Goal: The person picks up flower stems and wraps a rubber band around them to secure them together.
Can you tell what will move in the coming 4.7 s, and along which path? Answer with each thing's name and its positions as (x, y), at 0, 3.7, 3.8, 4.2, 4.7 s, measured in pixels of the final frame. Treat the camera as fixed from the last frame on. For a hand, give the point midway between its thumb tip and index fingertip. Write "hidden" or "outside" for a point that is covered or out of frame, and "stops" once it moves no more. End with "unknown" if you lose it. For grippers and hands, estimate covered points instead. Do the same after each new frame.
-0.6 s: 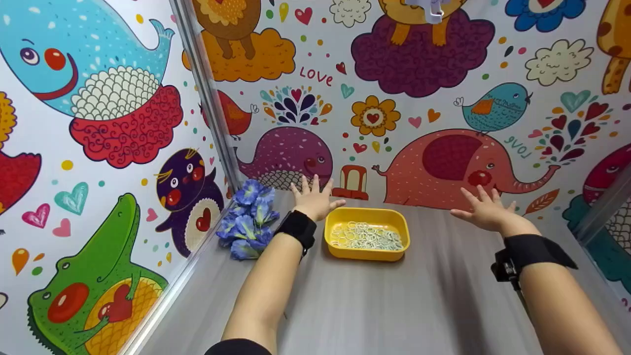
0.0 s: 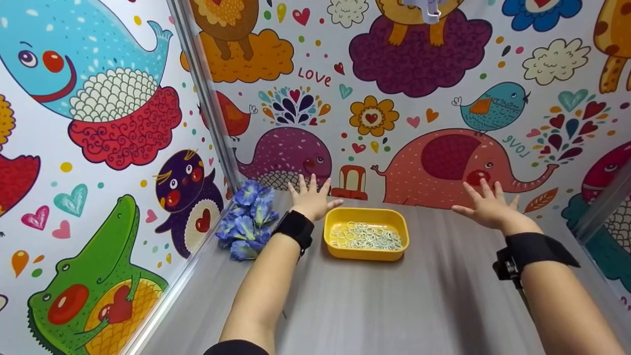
bunch of blue artificial flowers: (249, 233) (264, 221) (267, 219) (284, 210) (293, 215)

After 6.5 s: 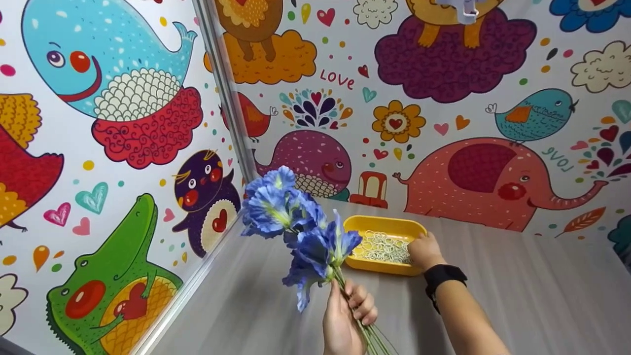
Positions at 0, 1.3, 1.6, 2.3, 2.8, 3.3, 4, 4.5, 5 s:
bunch of blue artificial flowers: (315, 248) (325, 245) (325, 242) (335, 243) (340, 245) (335, 246) (335, 246) (325, 244) (321, 238)
white rubber band: hidden (440, 222) (439, 273) outside (412, 342) (410, 348) (407, 334) (414, 337) (431, 342)
left hand: (339, 290) (347, 279) (351, 278) (361, 281) (365, 283) (359, 280) (358, 280) (349, 277) (345, 268)
right hand: (416, 262) (440, 228) (444, 279) outside (410, 347) (411, 352) (404, 336) (413, 339) (436, 350)

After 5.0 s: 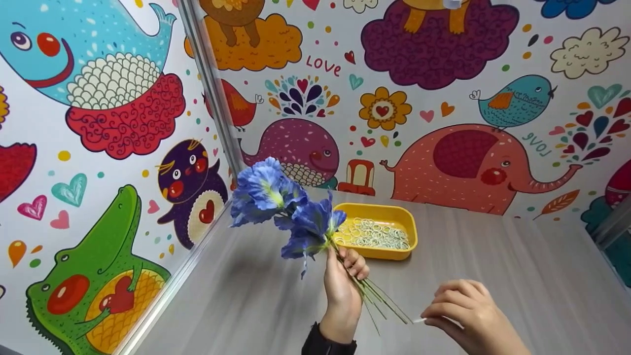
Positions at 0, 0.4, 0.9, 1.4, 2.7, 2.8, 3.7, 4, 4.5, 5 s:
bunch of blue artificial flowers: (310, 225) (310, 222) (320, 223) (329, 225) (342, 227) (343, 228) (327, 232) (323, 232) (334, 229) (341, 232)
white rubber band: (418, 320) (416, 327) (409, 319) (397, 308) (411, 277) (412, 278) (406, 272) (396, 272) (399, 284) (394, 278)
left hand: (334, 254) (335, 252) (343, 256) (352, 260) (361, 264) (361, 263) (357, 250) (354, 248) (363, 254) (371, 258)
right hand: (422, 328) (420, 334) (409, 325) (397, 311) (436, 266) (437, 266) (394, 294) (395, 308) (402, 304) (402, 279)

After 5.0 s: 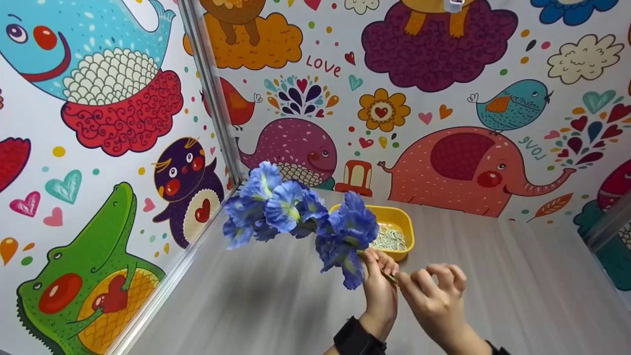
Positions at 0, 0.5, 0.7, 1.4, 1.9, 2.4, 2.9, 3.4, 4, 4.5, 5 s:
bunch of blue artificial flowers: (340, 233) (347, 232) (346, 232) (353, 230) (349, 234) (343, 232) (332, 234) (334, 231) (344, 233) (356, 228) (358, 225)
white rubber band: (393, 279) (409, 277) (411, 275) (417, 270) (419, 270) (408, 276) (397, 281) (398, 285) (406, 282) (420, 275) (418, 278)
left hand: (370, 258) (375, 258) (375, 258) (376, 261) (372, 261) (366, 255) (358, 252) (361, 252) (372, 258) (381, 261) (379, 258)
right hand: (401, 280) (417, 265) (420, 261) (434, 246) (439, 249) (422, 275) (404, 308) (404, 311) (417, 274) (438, 250) (424, 264)

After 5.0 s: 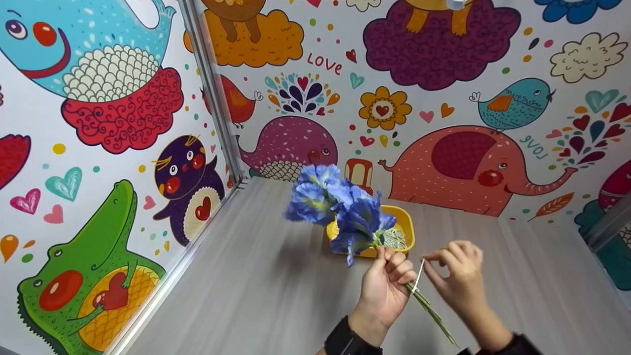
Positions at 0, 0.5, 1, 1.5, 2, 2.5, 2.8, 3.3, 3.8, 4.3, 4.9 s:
bunch of blue artificial flowers: (359, 224) (341, 229) (340, 232) (339, 234) (346, 232) (351, 227) (350, 227) (350, 229) (352, 228) (353, 229) (360, 229)
white rubber band: (418, 277) (405, 280) (408, 286) (403, 289) (405, 285) (417, 292) (415, 295) (413, 299) (412, 300) (413, 303) (413, 297)
right hand: (424, 263) (404, 295) (407, 310) (409, 310) (421, 288) (431, 298) (430, 306) (424, 315) (423, 317) (420, 314) (417, 293)

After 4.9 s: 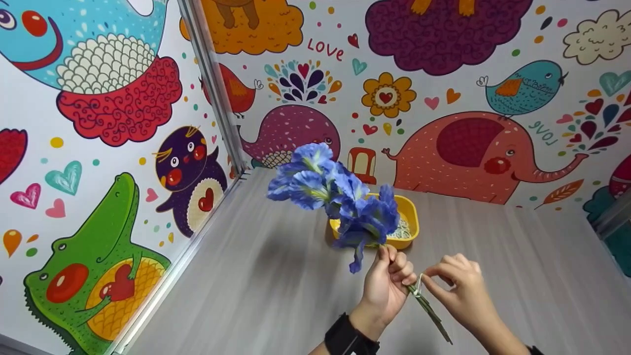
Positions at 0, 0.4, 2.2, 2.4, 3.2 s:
right hand: (421, 284) (420, 283) (532, 238) (532, 238) unknown

